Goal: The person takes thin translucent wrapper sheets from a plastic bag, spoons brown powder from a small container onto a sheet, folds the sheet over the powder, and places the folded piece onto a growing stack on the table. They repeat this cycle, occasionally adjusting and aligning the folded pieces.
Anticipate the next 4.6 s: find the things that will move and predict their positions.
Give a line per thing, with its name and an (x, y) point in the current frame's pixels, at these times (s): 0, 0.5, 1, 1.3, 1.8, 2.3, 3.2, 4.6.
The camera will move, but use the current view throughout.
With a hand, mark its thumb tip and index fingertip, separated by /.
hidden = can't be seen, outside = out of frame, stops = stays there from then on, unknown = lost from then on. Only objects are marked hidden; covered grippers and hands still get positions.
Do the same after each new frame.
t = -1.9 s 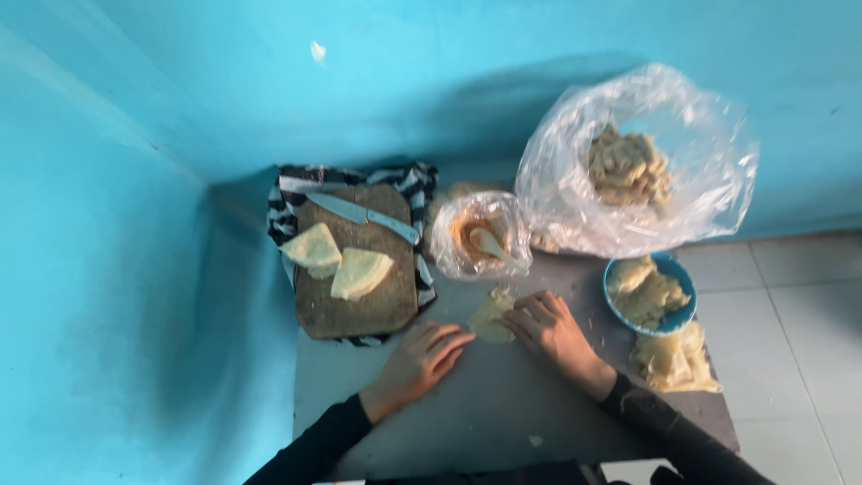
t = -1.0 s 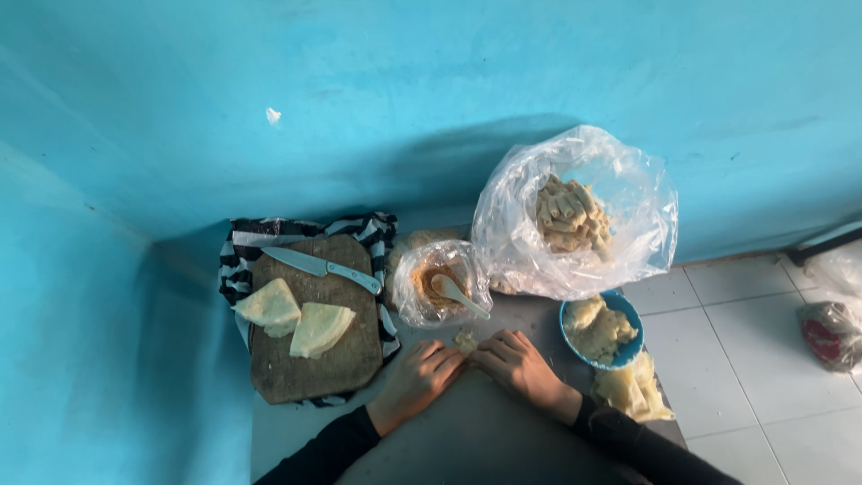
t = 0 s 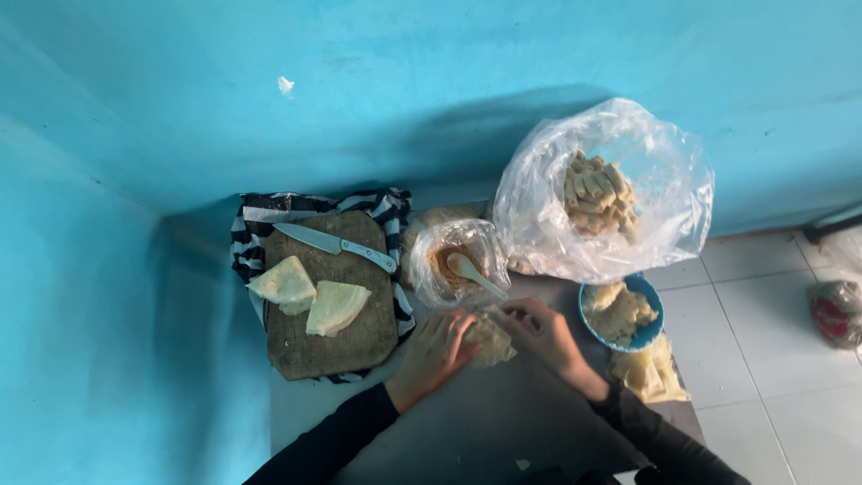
small white plastic spoon: (471, 272) (471, 272) (471, 272) (471, 272) (471, 272) (461, 268) (477, 271) (498, 363)
thin pale pastry wrapper: (490, 313) (553, 307) hidden hidden hidden hidden hidden hidden
left hand: (479, 345)/(471, 313) (473, 357)/(476, 338) (475, 345)/(483, 330) (476, 349)/(482, 334) (461, 373)/(465, 349) (457, 370)/(464, 363) (460, 375)/(472, 362) (468, 367)/(468, 361)
right hand: (501, 320)/(500, 308) (572, 328)/(566, 304) (600, 173)/(608, 162) (598, 184)/(604, 164) (498, 311)/(514, 282) (469, 292)/(465, 277) (516, 280)/(499, 272) (538, 395)/(527, 382)

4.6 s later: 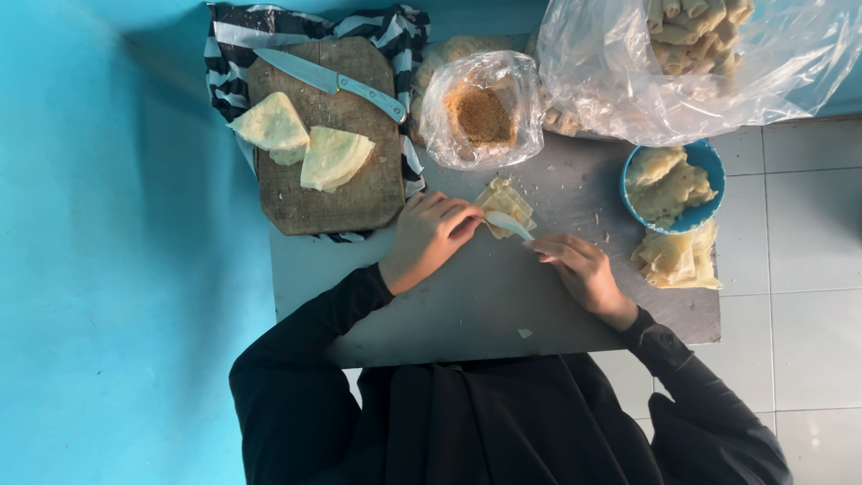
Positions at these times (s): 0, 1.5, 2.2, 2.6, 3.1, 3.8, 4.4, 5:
small white plastic spoon: (510, 225) (484, 127) stops
left hand: (477, 224)/(478, 217) (481, 222)/(485, 210) (475, 236)/(492, 218) (472, 236)/(490, 219) (473, 235)/(493, 215) (491, 244)/(491, 218) (492, 216)/(489, 207) (492, 215)/(482, 209)
right hand: (549, 259)/(540, 244) (530, 232)/(531, 212) (528, 238)/(514, 210) (513, 230)/(507, 211) (519, 239)/(507, 215) (518, 233)/(514, 215) (517, 219)/(515, 206) (514, 213)/(518, 203)

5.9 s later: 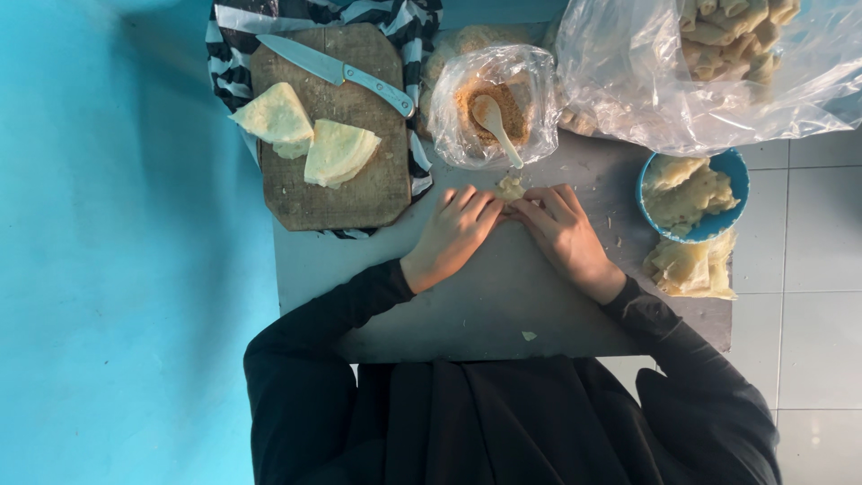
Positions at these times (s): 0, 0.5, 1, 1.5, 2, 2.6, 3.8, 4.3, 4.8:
thin pale pastry wrapper: (509, 197) (509, 193) (510, 188) (510, 186) (510, 185) (511, 188) (516, 174) (537, 176) hidden
left hand: (494, 220)/(497, 205) (504, 205)/(497, 193) (498, 206)/(497, 196) (489, 203)/(498, 188) (499, 195)/(497, 182) (496, 206)/(500, 188) (483, 228)/(494, 206) stops
right hand: (520, 220)/(513, 200) (516, 206)/(514, 193) (521, 210)/(517, 190) (522, 201)/(516, 185) (516, 198)/(517, 180) (521, 196)/(516, 182) (523, 183)/(522, 165) (535, 174)/(533, 159) (698, 198)/(703, 167)

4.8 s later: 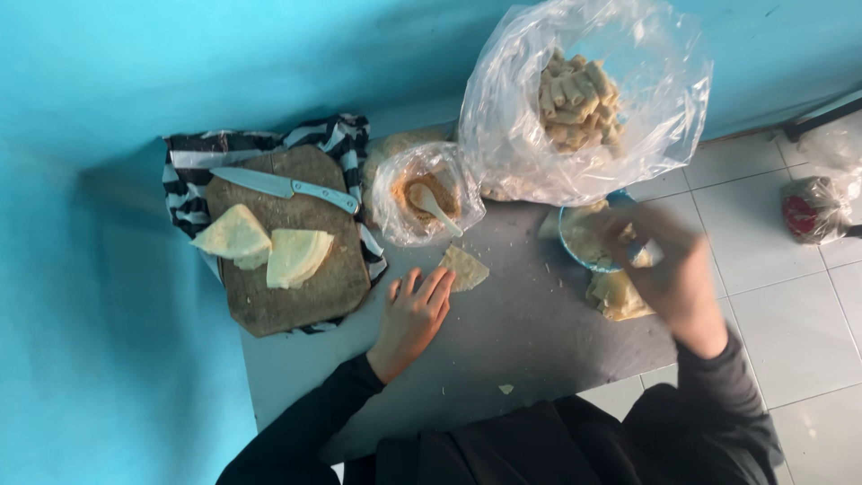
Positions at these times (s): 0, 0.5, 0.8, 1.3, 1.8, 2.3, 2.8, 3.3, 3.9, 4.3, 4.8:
small white plastic spoon: (431, 206) (431, 206) (431, 206) (426, 203) (425, 206) (451, 209) (482, 263) (474, 271) (478, 276) (474, 279) (499, 262)
thin pale pastry wrapper: (465, 268) (465, 268) (465, 268) (465, 268) (453, 282) (456, 284) stops
left hand: (445, 294)/(450, 272) (444, 299)/(451, 271) (430, 303)/(431, 276) (429, 295)/(433, 284) (426, 305)/(440, 289) (432, 296)/(441, 287) (440, 294)/(439, 287) stops
right hand: (604, 239)/(598, 215) (598, 147)/(589, 130) (481, 253)/(481, 228) (443, 228)/(437, 212) (446, 225)/(435, 210) (496, 210)/(478, 205) (524, 265)/(508, 260) (516, 285)/(506, 280) (517, 298)/(507, 288) (512, 304)/(501, 295) (539, 273)/(527, 265)

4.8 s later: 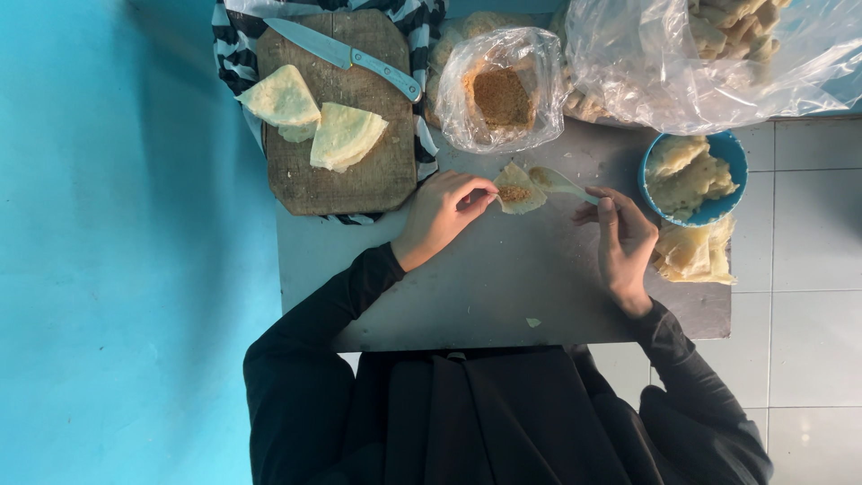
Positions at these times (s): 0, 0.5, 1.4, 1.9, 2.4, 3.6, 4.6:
small white plastic spoon: (558, 185) (540, 191) (519, 115) stops
left hand: (492, 199)/(490, 192) (492, 200)/(492, 192) (498, 200)/(500, 188) (493, 210)/(513, 191) (487, 211)/(506, 192) (489, 208)/(506, 189) (510, 200)/(507, 189)
right hand: (604, 202)/(591, 193) (589, 195)/(569, 190) (557, 171)/(564, 141) (550, 208)/(548, 193) (543, 219)/(534, 189) (545, 219)/(522, 186) (531, 193)/(532, 180)

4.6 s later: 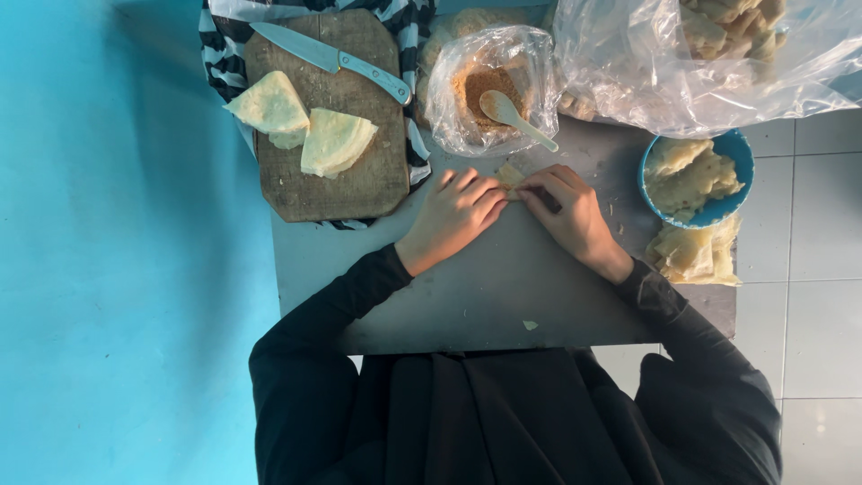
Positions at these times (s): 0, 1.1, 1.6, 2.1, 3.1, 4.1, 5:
left hand: (502, 205)/(500, 194) (498, 201)/(493, 193) (499, 199)/(494, 193) (498, 202)/(496, 194) (497, 188)/(490, 182) (499, 194)/(503, 178) (503, 181)/(498, 168)
right hand: (524, 197)/(525, 185) (525, 196)/(527, 185) (520, 194)/(531, 186) (521, 195)/(523, 184) (523, 195)/(522, 179) (522, 181)/(520, 163) (521, 185)/(515, 167)

